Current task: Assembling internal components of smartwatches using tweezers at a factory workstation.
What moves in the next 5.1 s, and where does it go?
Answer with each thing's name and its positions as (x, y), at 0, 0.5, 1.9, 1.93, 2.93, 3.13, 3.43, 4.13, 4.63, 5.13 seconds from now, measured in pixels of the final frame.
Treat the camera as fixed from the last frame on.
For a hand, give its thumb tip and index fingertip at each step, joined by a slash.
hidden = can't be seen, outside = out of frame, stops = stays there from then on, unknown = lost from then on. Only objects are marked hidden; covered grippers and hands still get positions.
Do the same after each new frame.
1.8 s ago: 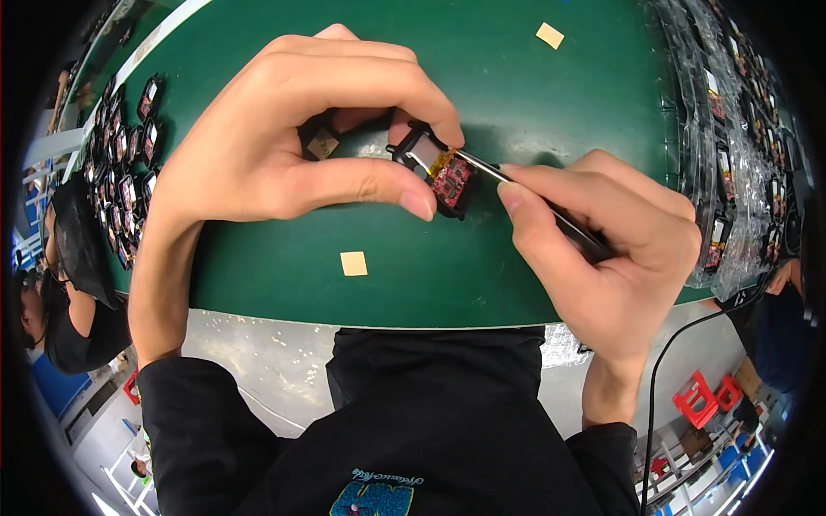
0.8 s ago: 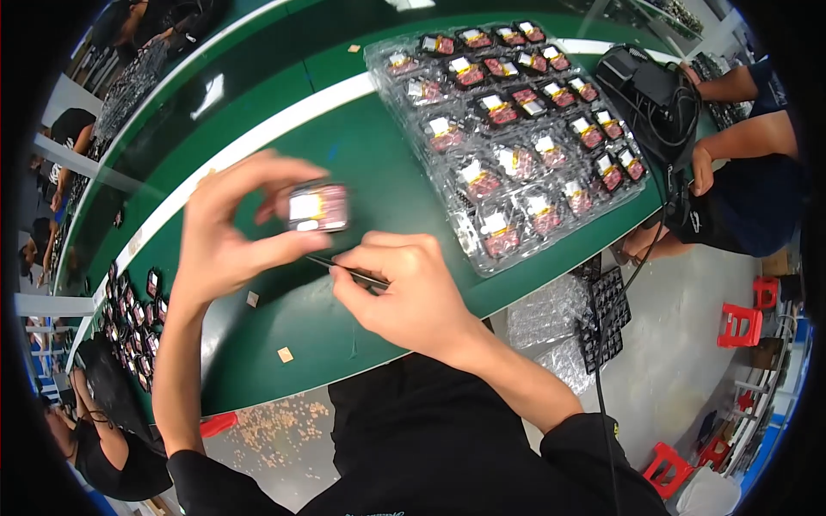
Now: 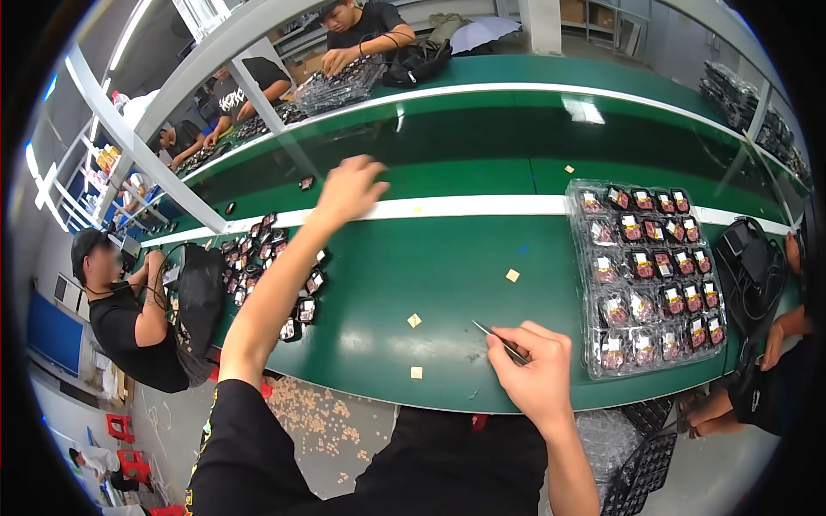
open black smartwatch case: (307, 183) (371, 187) (460, 330) (460, 330) (453, 332) (456, 332) (453, 334) (452, 305) (668, 329) (677, 342)
left hand: (387, 185)/(384, 171) (377, 203)/(385, 181) (442, 357)/(462, 317) (441, 357)/(462, 317) (428, 357)/(458, 318) (425, 354)/(459, 320) (425, 353)/(454, 323) (438, 321)/(452, 285) (656, 343)/(674, 324) (347, 187)/(345, 174)

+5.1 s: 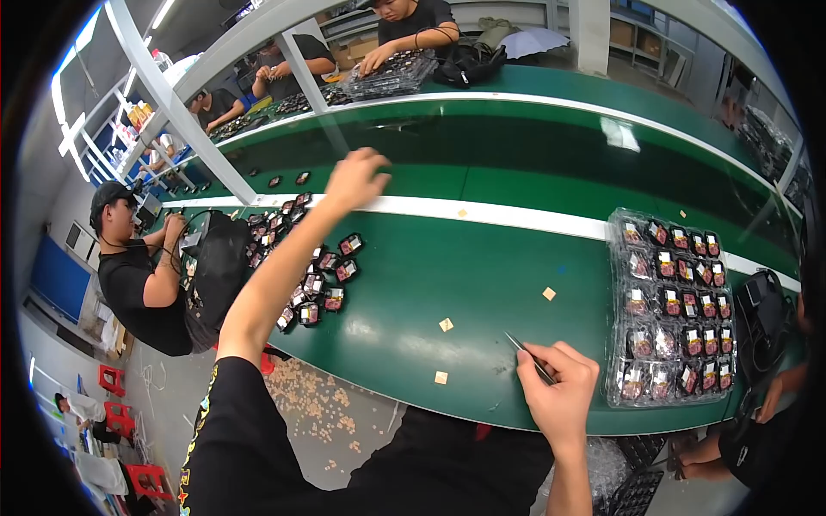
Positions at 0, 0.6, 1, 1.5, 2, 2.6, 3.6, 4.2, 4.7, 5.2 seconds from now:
metal tweezers: (530, 359) (538, 362) (541, 355) (536, 359) (520, 366) (522, 366) (518, 367) (515, 371) (524, 368) (534, 355)
open black smartwatch case: (303, 178) (439, 239) (476, 322) (470, 331) (481, 349) (482, 346) (477, 348) (476, 350) (481, 347) (583, 294)
left hand: (383, 179)/(383, 165) (431, 251)/(446, 233) (468, 354)/(492, 300) (450, 351)/(482, 313) (459, 376)/(486, 330) (461, 376)/(487, 325) (453, 375)/(480, 331) (455, 373)/(481, 336) (467, 368)/(486, 334) (565, 319)/(587, 276)
right hand: (525, 356)/(529, 345) (531, 358)/(536, 349) (535, 349)/(540, 340) (531, 357)/(536, 346) (517, 366)/(516, 355) (518, 364)/(517, 351) (514, 365)/(511, 354) (510, 371)/(512, 362) (515, 367)/(518, 359) (527, 348)/(528, 342)

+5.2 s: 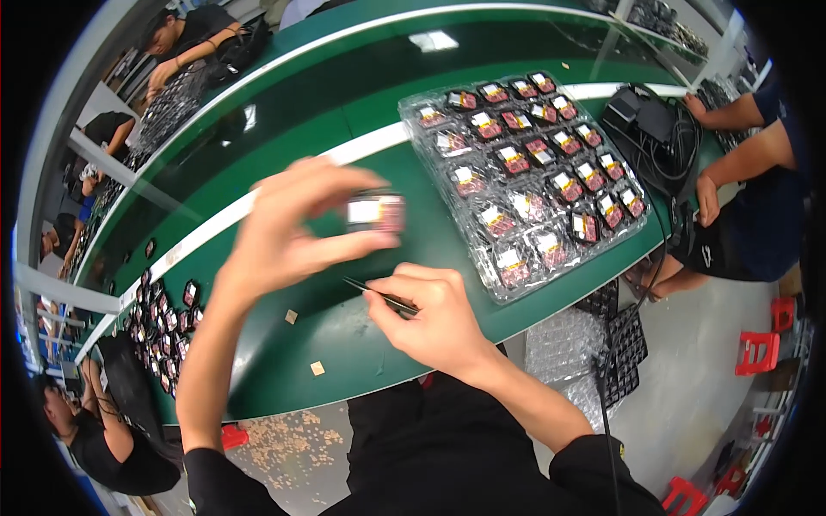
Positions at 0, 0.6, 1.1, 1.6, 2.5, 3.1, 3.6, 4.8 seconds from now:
metal tweezers: (382, 298) (384, 304) (384, 300) (394, 296) (380, 320) (382, 319) (379, 319) (379, 304)
open black smartwatch case: (376, 213) (520, 204) stops
open black smartwatch case: hidden (136, 258) (178, 274) (256, 298) (320, 323) (324, 320) (322, 324) (316, 310)
left hand: (379, 248)/(374, 192) (302, 176)/(304, 161) (175, 234)/(173, 219) (317, 300)/(308, 260) (332, 358)/(333, 305) (336, 362)/(328, 305) (330, 364)/(326, 309) (324, 338)/(320, 290)
right hand: (369, 296)/(367, 288) (379, 304)/(377, 292) (375, 303)/(374, 291) (386, 296)/(385, 284) (379, 320)/(373, 312) (382, 319)/(367, 305) (379, 321)/(363, 310) (373, 302)/(372, 296)

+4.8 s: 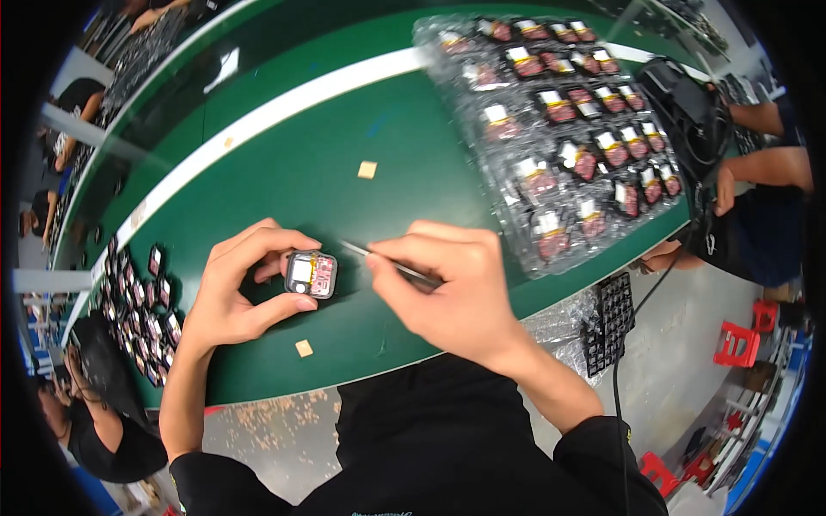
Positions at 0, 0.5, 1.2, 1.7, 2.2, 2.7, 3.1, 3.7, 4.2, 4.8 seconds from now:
metal tweezers: (391, 264) (380, 266) (391, 267) (397, 253) (396, 268) (391, 274) (392, 275) (391, 278) (392, 282) (389, 284)
open black smartwatch case: (311, 273) (499, 102) (514, 101) stops
open black smartwatch case: hidden hidden (135, 168) (299, 232) (324, 258) (335, 277) (336, 274) (330, 282) stops
left hand: (318, 303)/(315, 244) (468, 109)/(497, 78) (144, 165)/(141, 155) (300, 273)/(309, 193) (321, 295)/(318, 233) (330, 319)/(332, 250) (332, 315)/(331, 250) (322, 325)/(328, 257) (322, 324)/(325, 267) (325, 320)/(326, 267)
right hand: (383, 261)/(382, 253) (370, 261)/(366, 251) (382, 265)/(380, 250) (387, 251)/(387, 239) (388, 265)/(386, 253) (386, 275)/(381, 266) (388, 275)/(373, 257) (385, 279)/(374, 268) (386, 280)/(371, 269) (381, 281)/(368, 273)

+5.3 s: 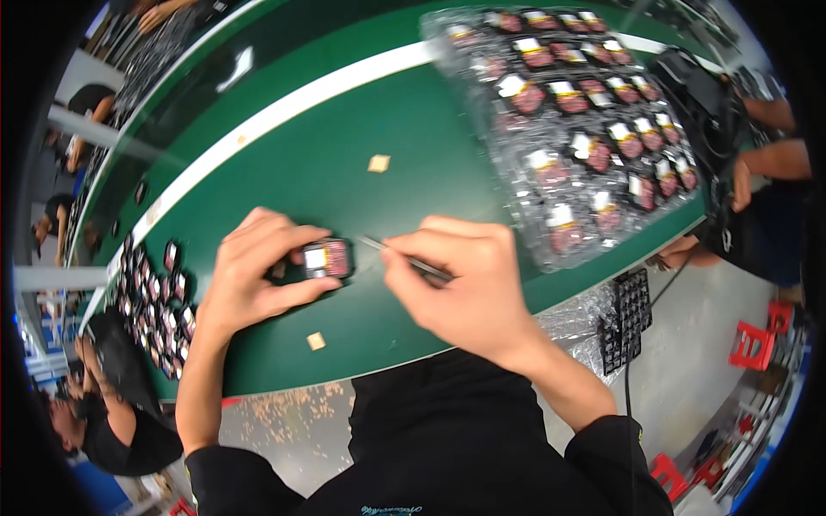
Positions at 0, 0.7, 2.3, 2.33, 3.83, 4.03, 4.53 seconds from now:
metal tweezers: (407, 259) (408, 259) (411, 263) (409, 266) (402, 269) (404, 270) (400, 277)
open black smartwatch case: (327, 259) (611, 211) stops
open black smartwatch case: hidden (115, 200) (302, 275) (305, 276) (312, 277) (317, 276) (324, 277)
left hand: (329, 283)/(321, 233) (571, 207)/(595, 178) (343, 300)/(347, 239) (343, 303)/(347, 242) (333, 313)/(338, 249) stops
right hand: (392, 255)/(388, 246) (390, 256)/(385, 243) (402, 260)/(399, 248) (402, 262)/(398, 251) (395, 270)/(385, 259) stops

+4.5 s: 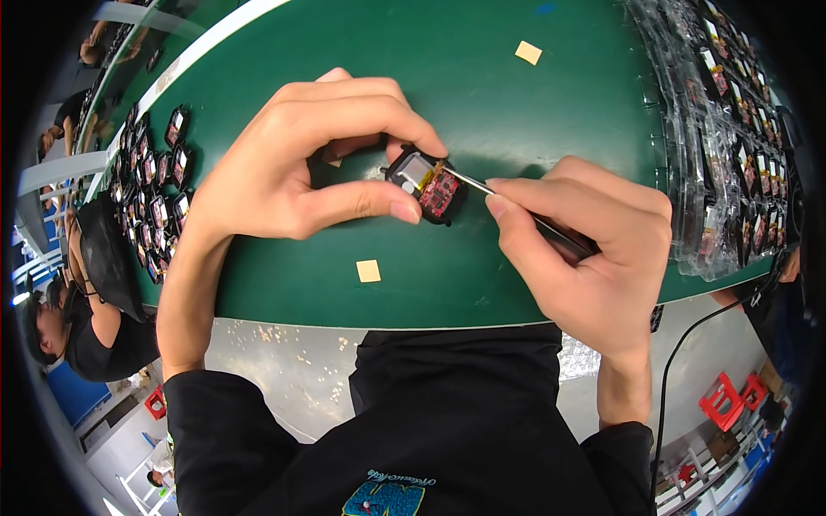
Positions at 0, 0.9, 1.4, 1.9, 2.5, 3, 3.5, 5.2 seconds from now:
metal tweezers: (516, 210) (516, 177) (529, 187) (547, 175) (549, 182) (530, 203) (530, 198) (523, 208)
open black smartwatch case: (426, 183) (723, 152) (729, 158) (729, 158) (729, 158) hidden hidden hidden
open black smartwatch case: hidden hidden (123, 17) outside (347, 55) (426, 175) (435, 168) (422, 190)
left hand: (400, 236)/(426, 151) (681, 164)/(708, 130) (220, 15)/(219, 2) (355, 84)/(382, 20) (406, 160)/(416, 78) (413, 225)/(447, 143) (414, 227)/(441, 136) (393, 234)/(428, 159)
right hand: (509, 202)/(501, 186) (512, 173)/(509, 159) (521, 179)/(520, 161) (536, 164)/(536, 151) (532, 172)/(537, 154) (518, 195)/(520, 184) (518, 195)/(516, 172) (510, 203)/(503, 184)

